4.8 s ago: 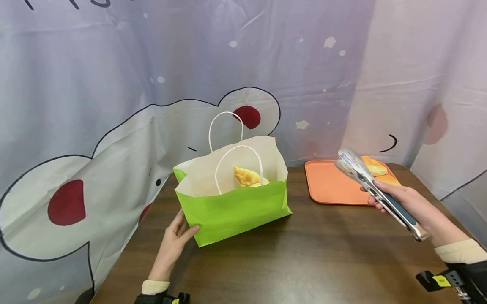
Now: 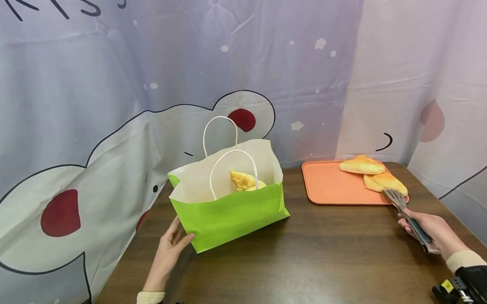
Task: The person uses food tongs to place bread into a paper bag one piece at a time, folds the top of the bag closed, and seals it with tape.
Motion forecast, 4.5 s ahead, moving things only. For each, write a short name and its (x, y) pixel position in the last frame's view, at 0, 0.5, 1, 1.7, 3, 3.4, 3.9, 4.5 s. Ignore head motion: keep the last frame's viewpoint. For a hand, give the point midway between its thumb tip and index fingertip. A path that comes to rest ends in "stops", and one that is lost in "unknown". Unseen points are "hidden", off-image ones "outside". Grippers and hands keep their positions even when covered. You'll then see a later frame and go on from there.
metal food tongs: hidden hidden hidden (418, 212) (360, 186) (335, 186) (313, 192) (330, 184)
triangular golden bread: hidden hidden hidden (389, 163) (321, 133) (289, 136) (268, 148) (257, 179)

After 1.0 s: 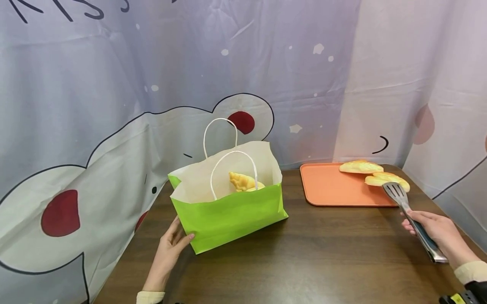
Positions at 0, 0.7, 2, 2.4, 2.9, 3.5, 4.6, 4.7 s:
metal food tongs: hidden (413, 212) (358, 186) (333, 186) (312, 191) (328, 184) (386, 200) (390, 203)
triangular golden bread: hidden (385, 164) (319, 135) (288, 137) (267, 150) (257, 180) stops

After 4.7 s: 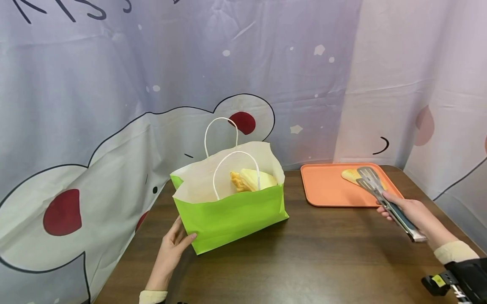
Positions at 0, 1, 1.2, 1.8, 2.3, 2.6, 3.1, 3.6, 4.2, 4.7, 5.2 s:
metal food tongs: (390, 203) (389, 206) (389, 205) (388, 201) (387, 197) (374, 190) (347, 184) (326, 190) (316, 195) (316, 191) (346, 197)
triangular golden bread: (360, 177) (360, 177) (360, 177) (352, 164) (349, 158) (330, 147) (296, 135) (268, 142) (259, 151) (252, 155) (252, 155)

